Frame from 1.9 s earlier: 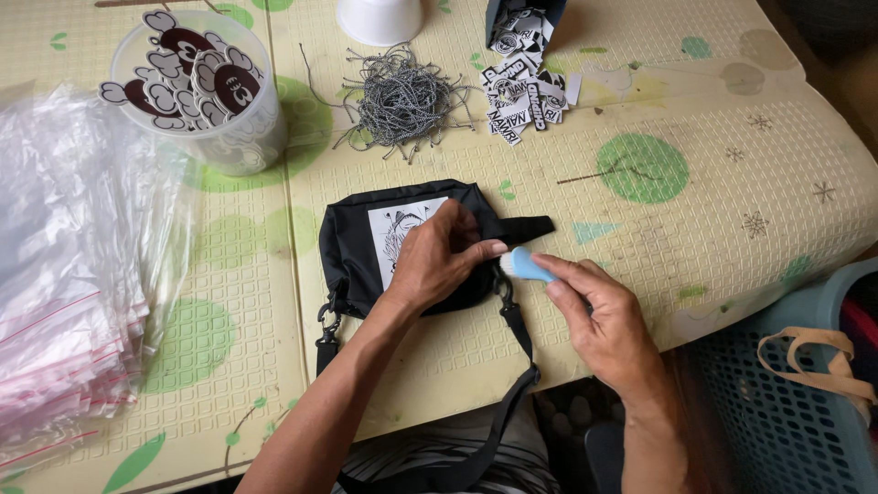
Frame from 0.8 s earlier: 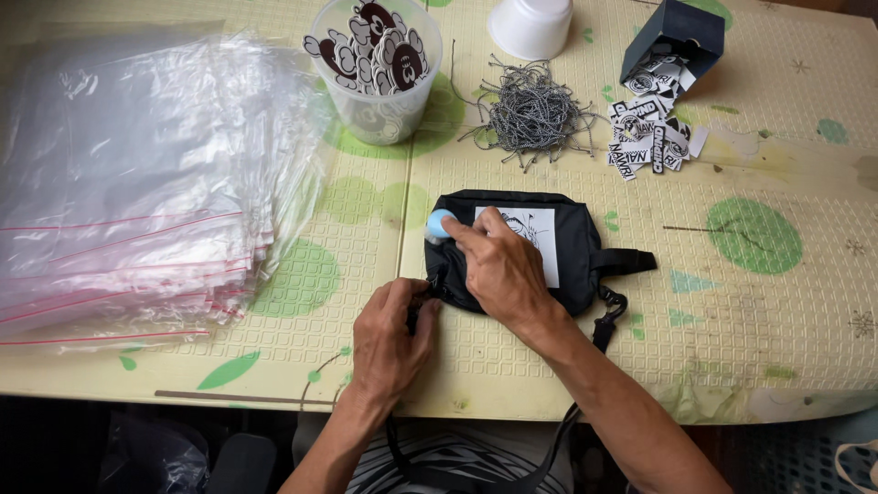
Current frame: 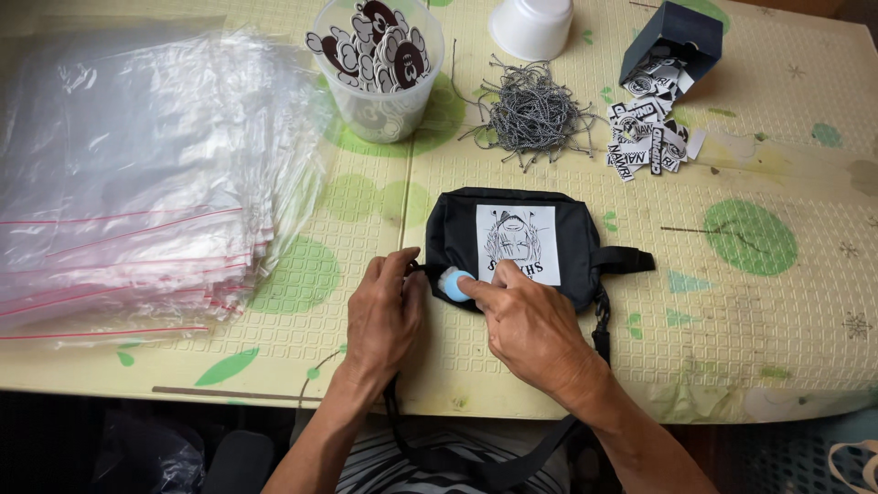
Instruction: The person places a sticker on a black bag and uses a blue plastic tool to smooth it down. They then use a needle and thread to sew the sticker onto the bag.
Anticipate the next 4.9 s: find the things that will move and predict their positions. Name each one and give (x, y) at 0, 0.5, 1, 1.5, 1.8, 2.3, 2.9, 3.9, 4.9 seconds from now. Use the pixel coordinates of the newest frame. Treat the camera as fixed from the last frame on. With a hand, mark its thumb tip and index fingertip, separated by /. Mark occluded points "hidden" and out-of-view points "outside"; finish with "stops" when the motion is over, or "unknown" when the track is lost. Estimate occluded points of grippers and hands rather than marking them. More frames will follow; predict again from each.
light blue plastic brush: (469, 292) (461, 271) (452, 261) (452, 263) (449, 275) (476, 273) (445, 279) (477, 263) (462, 282)
left hand: (417, 275)/(414, 253) (419, 260)/(440, 251) (411, 248)/(436, 246) (422, 240)/(436, 245) (421, 243)/(438, 240) (419, 264)/(431, 229) (416, 299)/(410, 264) (430, 311)/(413, 273) (446, 307)/(420, 289)
right hand: (484, 298)/(459, 286) (470, 280)/(450, 261) (451, 271)/(459, 276) (462, 268)/(443, 258) (456, 279)/(437, 265) (479, 279)/(472, 257) (456, 288)/(435, 271) (480, 274)/(467, 243) (473, 295)/(452, 270)

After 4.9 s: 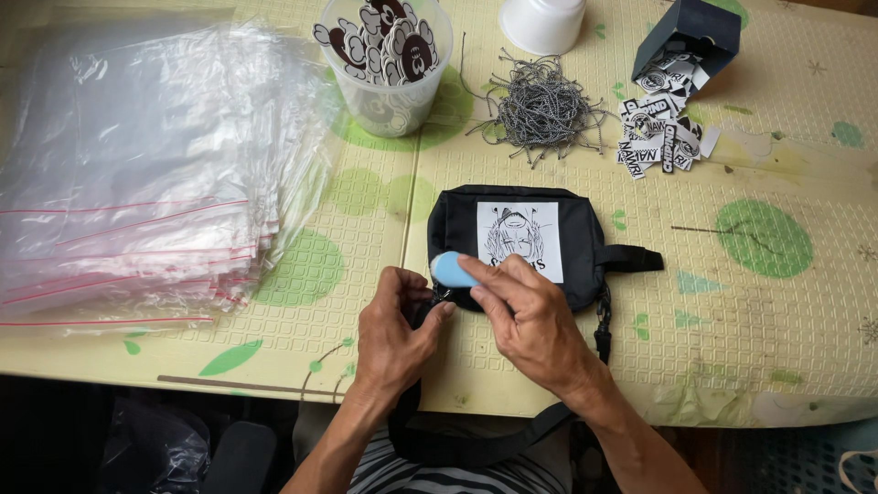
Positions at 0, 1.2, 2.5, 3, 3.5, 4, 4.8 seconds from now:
light blue plastic brush: (466, 277) (457, 282) (472, 263) (462, 267) (456, 261) (441, 281) (445, 271)
left hand: (451, 302)/(424, 283) (428, 307)/(432, 287) (414, 283)/(428, 271) (406, 279)/(429, 280) (401, 272)/(427, 276) (398, 272)/(420, 280) (397, 266)/(419, 275)
right hand: (478, 291)/(457, 265) (466, 282)/(446, 271) (483, 274)/(463, 247) (473, 283)/(454, 252) (465, 276)/(452, 250) (451, 295)/(430, 269) (454, 282)/(436, 256)

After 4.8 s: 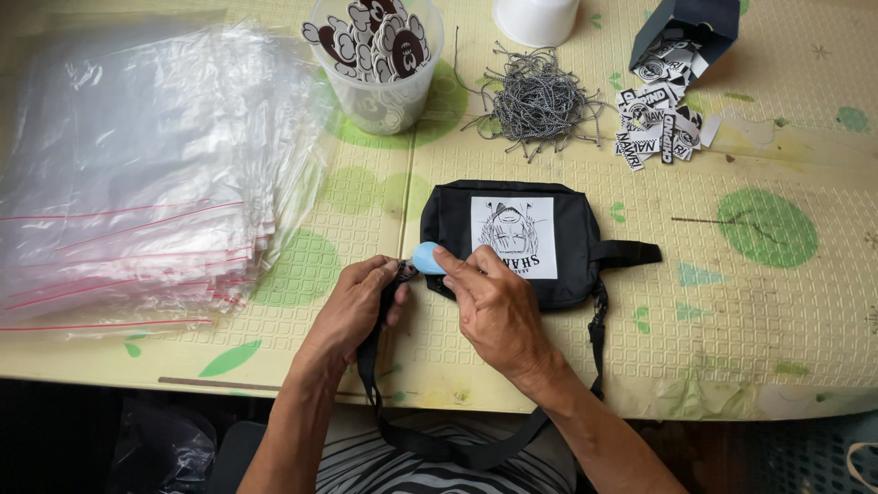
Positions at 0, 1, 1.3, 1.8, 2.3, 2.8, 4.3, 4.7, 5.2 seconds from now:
light blue plastic brush: (442, 266) (515, 325) (658, 300) (657, 302) (599, 290) (596, 276) (599, 298) (617, 294) (596, 305)
left hand: (394, 262)/(416, 271) (415, 276)/(405, 258) (542, 305)/(533, 304) (599, 317)/(580, 289) (546, 268)/(565, 276) (543, 267)/(562, 272) (556, 308)/(565, 282) (561, 311)/(555, 285) (563, 311)/(552, 282)
right hand: (450, 277)/(433, 251) (522, 343)/(503, 305) (662, 317)/(664, 282) (661, 314)/(663, 281) (602, 307)/(596, 277) (607, 294)/(589, 260) (604, 316)/(604, 281) (617, 318)/(620, 278) (608, 326)/(598, 293)

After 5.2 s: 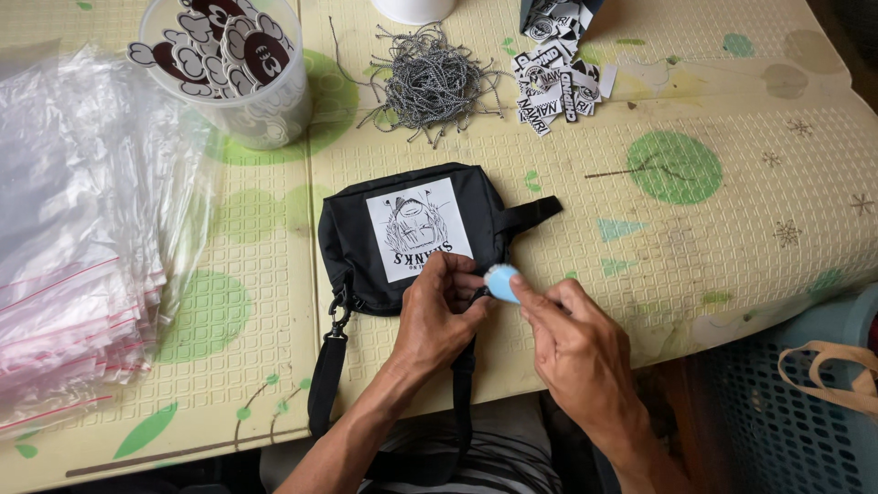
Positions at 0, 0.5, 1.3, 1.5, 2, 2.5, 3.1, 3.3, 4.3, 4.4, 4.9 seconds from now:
light blue plastic brush: (514, 291) (522, 288) (516, 316) (517, 294) (561, 282) (509, 294) (534, 286) (515, 282) (539, 291) (517, 298) (536, 287)
left hand: (488, 302)/(473, 274) (492, 307)/(459, 266) (483, 307)/(463, 269) (486, 309)/(466, 269) (479, 307)/(497, 276) (463, 266)/(477, 282) (465, 273)/(476, 279) (464, 272)/(476, 278) (500, 319)/(502, 293) (432, 311)/(434, 277) (428, 267)/(416, 278)
right hand: (531, 309)/(513, 278) (533, 308)/(520, 275) (526, 330)/(509, 299) (527, 310)/(511, 280) (561, 295)/(561, 265) (519, 311)/(512, 280) (538, 305)/(537, 264) (521, 298)/(514, 262) (542, 309)/(539, 274) (527, 315)/(512, 282) (541, 306)/(539, 271)

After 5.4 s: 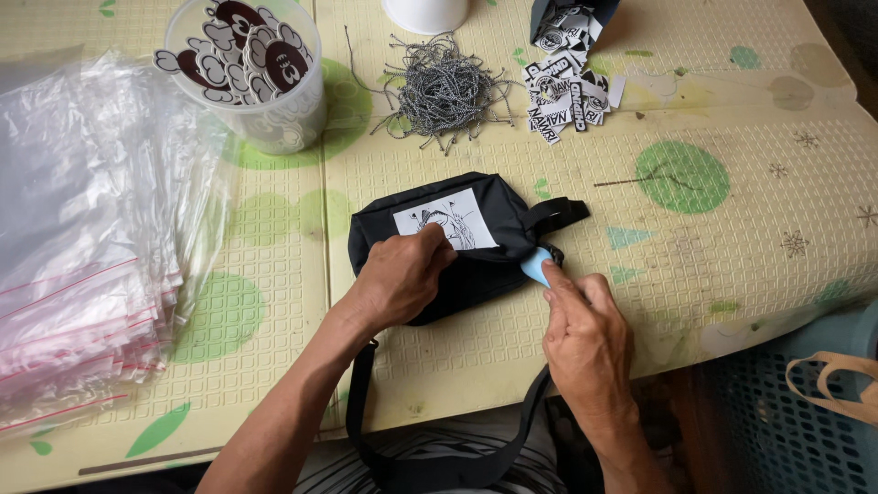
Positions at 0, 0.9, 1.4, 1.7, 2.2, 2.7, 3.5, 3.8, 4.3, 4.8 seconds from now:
light blue plastic brush: (546, 274) (466, 310) (473, 307) (585, 297) (618, 256) (622, 264) stops
left hand: (449, 251)/(435, 256) (445, 246)/(432, 263) (447, 254)/(443, 266) (450, 260)/(449, 269) (460, 265)/(454, 268) (405, 214)/(453, 251) (408, 223)/(452, 249) (428, 239)/(454, 259) (448, 326)/(442, 287) (439, 303)/(433, 299)
right hand: (551, 294)/(545, 265) (476, 330)/(466, 291) (486, 339)/(478, 292) (588, 322)/(589, 284) (611, 264)/(623, 251) (394, 351)/(412, 345) (397, 322)/(408, 333) (424, 326)/(428, 338) (461, 314)/(467, 329) (447, 308)/(455, 316)

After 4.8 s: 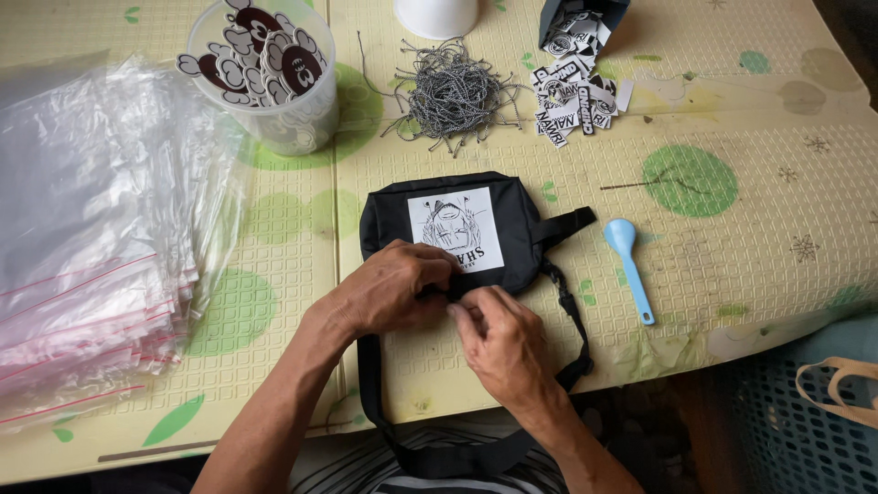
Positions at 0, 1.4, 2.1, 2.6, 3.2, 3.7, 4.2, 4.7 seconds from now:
left hand: (447, 302)/(441, 298) (471, 274)/(460, 273) (489, 286)/(477, 258) (477, 269)/(469, 263) (477, 278)/(470, 263) (484, 276)/(479, 252) (475, 266)/(478, 262) (476, 264)/(482, 254)
right hand: (455, 307)/(463, 314) (495, 280)/(515, 271) (519, 273)/(524, 247) (499, 290)/(509, 285) (519, 250)/(550, 214) (510, 302)/(526, 294) (543, 255)/(537, 207) (526, 252)/(534, 215)

